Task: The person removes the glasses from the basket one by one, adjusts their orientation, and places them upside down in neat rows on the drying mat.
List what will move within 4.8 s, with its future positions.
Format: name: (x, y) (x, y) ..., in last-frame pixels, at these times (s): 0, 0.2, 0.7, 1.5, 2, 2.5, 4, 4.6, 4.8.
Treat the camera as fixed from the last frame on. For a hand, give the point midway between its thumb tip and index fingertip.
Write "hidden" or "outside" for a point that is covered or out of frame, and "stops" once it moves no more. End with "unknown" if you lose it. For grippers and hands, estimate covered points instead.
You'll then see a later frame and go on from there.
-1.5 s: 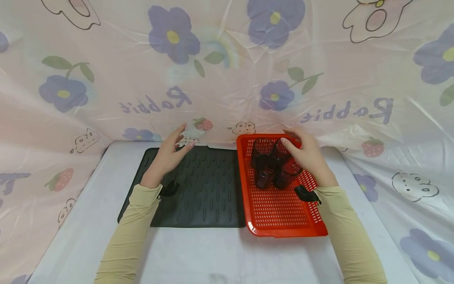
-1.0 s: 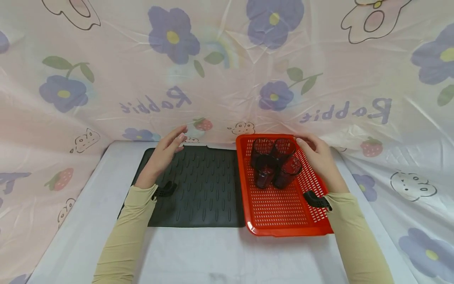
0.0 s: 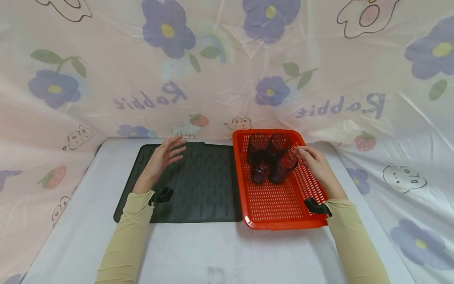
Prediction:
dark translucent glass: (283, 168) (283, 168) (283, 168) (283, 167) (287, 168) (296, 164) (249, 146) (236, 147) (234, 149)
left hand: (176, 137) (177, 138) (186, 142) (191, 142) (192, 142) (194, 142) (222, 149) stops
right hand: (302, 148) (301, 148) (294, 150) (286, 161) (290, 162) (300, 157) (255, 140) (244, 138) (244, 140)

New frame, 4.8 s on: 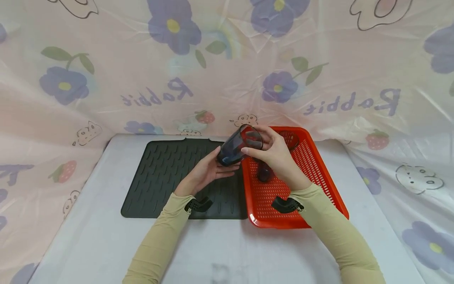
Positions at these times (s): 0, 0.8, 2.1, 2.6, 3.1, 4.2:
dark translucent glass: (239, 146) (228, 151) (209, 159) (181, 157) (165, 161) (145, 163)
left hand: (228, 147) (216, 151) (191, 147) (166, 147) (155, 153) (138, 154)
right hand: (249, 137) (245, 149) (251, 155) (275, 144) (278, 148) (274, 155)

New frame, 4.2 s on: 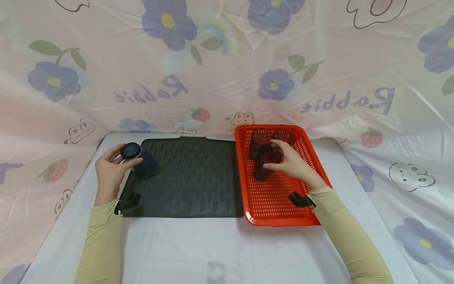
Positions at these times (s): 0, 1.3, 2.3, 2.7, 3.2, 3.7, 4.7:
dark translucent glass: (266, 163) (264, 162) (265, 163) (266, 167) (268, 168) (269, 161) (254, 153)
left hand: (133, 152) (128, 151) (126, 150) stops
right hand: (270, 153) (269, 156) (270, 158) (271, 161) (274, 159) (275, 151) (260, 143)

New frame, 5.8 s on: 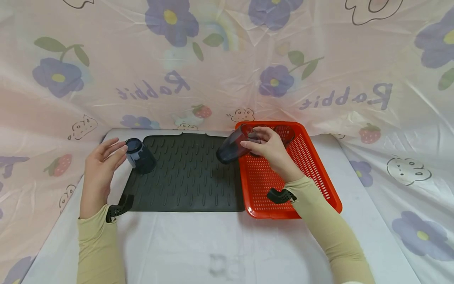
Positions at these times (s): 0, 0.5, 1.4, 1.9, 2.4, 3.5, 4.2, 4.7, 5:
dark translucent glass: (236, 145) (225, 144) (217, 137) (217, 136) (217, 137) (198, 135) (182, 142) (175, 144) (172, 146)
left hand: (123, 143) (161, 147) (201, 141) (205, 138) (207, 139) (185, 131) (167, 136) (162, 139) (161, 141)
right hand: (250, 135) (239, 134) (231, 127) (232, 126) (232, 128) (230, 130) (263, 124) (280, 122) (291, 116)

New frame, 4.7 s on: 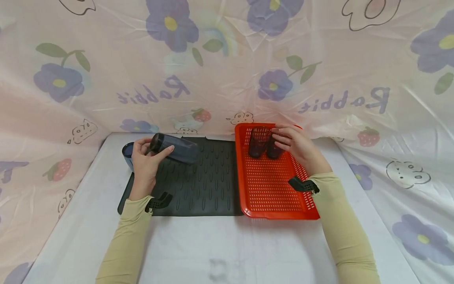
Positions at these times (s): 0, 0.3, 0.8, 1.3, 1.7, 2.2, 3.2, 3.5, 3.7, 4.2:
dark translucent glass: (175, 148) (172, 150) (167, 155) (166, 156) (165, 157) stops
left hand: (162, 143) (161, 145) (162, 148) (161, 148) (160, 148) (159, 148) (159, 150) stops
right hand: (279, 126) (290, 120) (295, 119) (296, 120) (296, 117) (296, 119) (294, 121) (294, 122) (293, 122) (290, 124)

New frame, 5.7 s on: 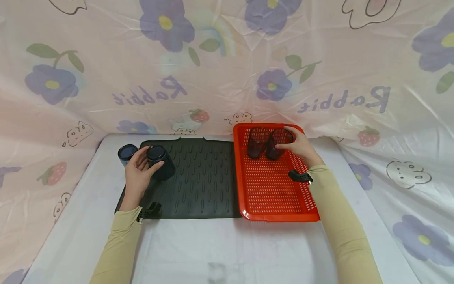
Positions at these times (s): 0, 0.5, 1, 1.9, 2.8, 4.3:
dark translucent glass: (279, 144) (280, 144) (281, 149) (279, 148) (263, 143) (233, 150)
left hand: (156, 155) (156, 155) (155, 154) (152, 152) (152, 154) (185, 154)
right hand: (282, 135) (284, 136) (285, 138) (283, 135) (269, 131) (246, 137)

